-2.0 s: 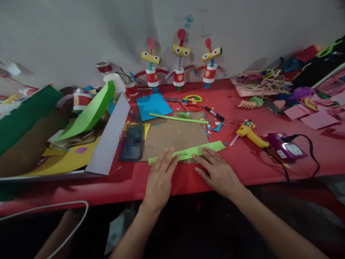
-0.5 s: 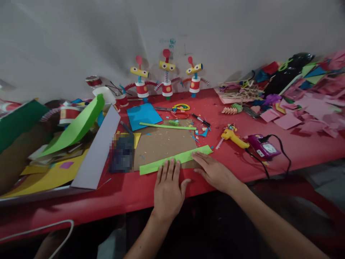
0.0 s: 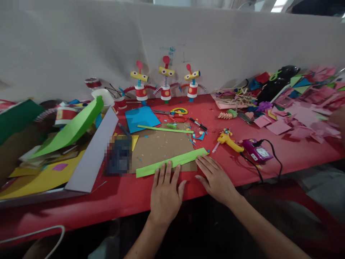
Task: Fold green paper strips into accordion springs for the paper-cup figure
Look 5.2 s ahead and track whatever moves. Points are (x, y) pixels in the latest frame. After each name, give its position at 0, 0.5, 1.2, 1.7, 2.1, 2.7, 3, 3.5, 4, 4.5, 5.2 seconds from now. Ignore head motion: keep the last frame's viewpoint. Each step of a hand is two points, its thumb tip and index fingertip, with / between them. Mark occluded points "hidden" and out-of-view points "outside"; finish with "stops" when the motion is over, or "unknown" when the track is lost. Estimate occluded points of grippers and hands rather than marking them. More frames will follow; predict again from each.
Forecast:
wide green paper strip: (172, 163) (172, 162) (160, 143) (155, 135) (149, 125) (152, 125) (155, 125) (148, 124) (146, 125) (144, 126) (143, 129)
left hand: (184, 182)/(181, 165) (183, 182)/(180, 166) (184, 160)/(183, 154) (181, 140)/(179, 138) (176, 125)/(172, 126) (170, 125)/(168, 126) (166, 125)/(164, 126) (162, 124)/(160, 126) (168, 128)/(167, 126) stops
right hand: (199, 176)/(196, 161) (204, 162)/(201, 155) (197, 162)/(198, 163) (193, 144)/(196, 139) (186, 130)/(189, 124) (182, 128)/(183, 126) (183, 128)/(184, 127) (179, 129)/(180, 129) (178, 129)/(174, 128) (178, 130)/(174, 128) (178, 128)/(177, 125)

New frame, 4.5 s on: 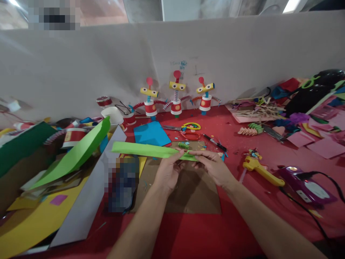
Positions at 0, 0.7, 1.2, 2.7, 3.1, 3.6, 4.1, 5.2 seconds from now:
wide green paper strip: (155, 151) (152, 154) (153, 152) (153, 154) (149, 157) (158, 153) (178, 174) (182, 178)
left hand: (183, 152)/(181, 150) (183, 153)/(182, 147) (184, 151)/(183, 148) (178, 150)/(182, 148) (185, 153)/(182, 149) (175, 149)/(175, 147) (154, 156)/(150, 149) (187, 177)/(191, 172)
right hand: (195, 156)/(190, 153) (195, 154)/(193, 148) (195, 155)/(194, 153) (197, 152)/(196, 152) (196, 154)/(195, 153) (197, 154)/(197, 155) (210, 161)/(212, 162) (215, 165)/(215, 167)

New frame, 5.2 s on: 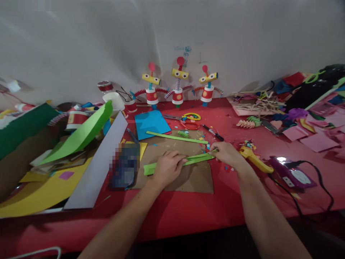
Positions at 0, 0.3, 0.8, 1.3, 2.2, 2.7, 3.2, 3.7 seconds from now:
left hand: (184, 161)/(188, 157) (185, 162)/(188, 159) (184, 163)/(185, 163) (174, 170)/(179, 164) (152, 179)/(158, 168) (169, 184)/(155, 168) (165, 183)/(168, 175) (179, 164)/(180, 160)
right hand: (211, 153)/(211, 154) (211, 153)/(211, 154) (192, 161)/(186, 161) (195, 167)/(182, 161) (199, 167)/(181, 162) (201, 168)/(182, 162) (198, 169)/(181, 162) (193, 162)/(184, 158)

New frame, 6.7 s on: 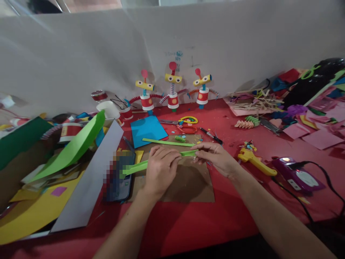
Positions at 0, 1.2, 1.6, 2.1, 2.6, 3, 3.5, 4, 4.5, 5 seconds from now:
wide green paper strip: (161, 161) (156, 159) (158, 159) (158, 163) (160, 169) (168, 169) (162, 150) (153, 159) (157, 160) (157, 160)
left hand: (179, 157)/(182, 158) (177, 156)/(183, 157) (176, 155)/(181, 156) (178, 157)/(183, 158) (175, 160)/(178, 158) (164, 167)/(168, 166) (139, 148)/(142, 139) (181, 157)/(184, 155) (176, 157)/(182, 158) (175, 156)/(180, 158)
right hand: (195, 155)/(191, 149) (192, 156)/(193, 154) (194, 155)/(196, 152) (192, 157)/(189, 151) (194, 155)/(189, 156) (201, 150)/(196, 152) (204, 145)/(200, 146) (195, 152)/(192, 153) stops

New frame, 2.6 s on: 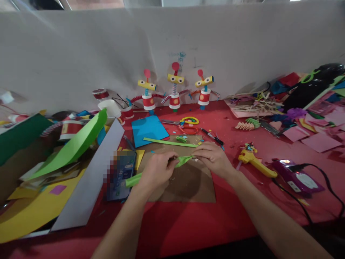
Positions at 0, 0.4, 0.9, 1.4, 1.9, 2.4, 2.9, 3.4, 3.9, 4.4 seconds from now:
wide green paper strip: (162, 168) (169, 168) (164, 150) (155, 159) (159, 160) (158, 160) (160, 167) (159, 168) (154, 163) (152, 167)
left hand: (177, 160)/(180, 158) (166, 167)/(170, 166) (141, 147)/(144, 138) (183, 157)/(186, 156) (178, 157)/(184, 158) (177, 156)/(182, 158) (178, 162)/(182, 163) (178, 163)/(181, 163) (174, 160)/(176, 163) (176, 158)/(177, 160)
right hand: (196, 155)/(191, 156) (203, 150)/(198, 152) (206, 146)/(202, 146) (197, 153)/(194, 153) (197, 153)/(194, 155) (197, 154)/(194, 155) (198, 160)/(192, 160) (198, 156)/(194, 156) (197, 155)/(196, 156) (197, 154)/(197, 152)

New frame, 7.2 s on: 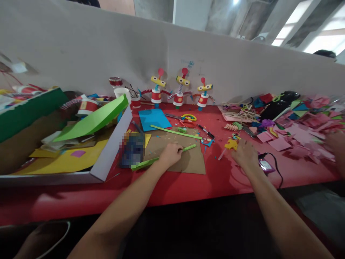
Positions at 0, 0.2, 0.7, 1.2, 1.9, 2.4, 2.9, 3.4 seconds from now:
yellow hot glue gun: (233, 145) (226, 147) (205, 152) (204, 151) (208, 148) (207, 148) (212, 147) (235, 156)
right hand: (234, 148)/(239, 143) (222, 152)/(221, 155) (202, 155)/(201, 162) (200, 155)/(198, 161) (203, 152)/(203, 158) (202, 154)/(203, 161) (209, 151)/(208, 155) (210, 150)/(208, 140)

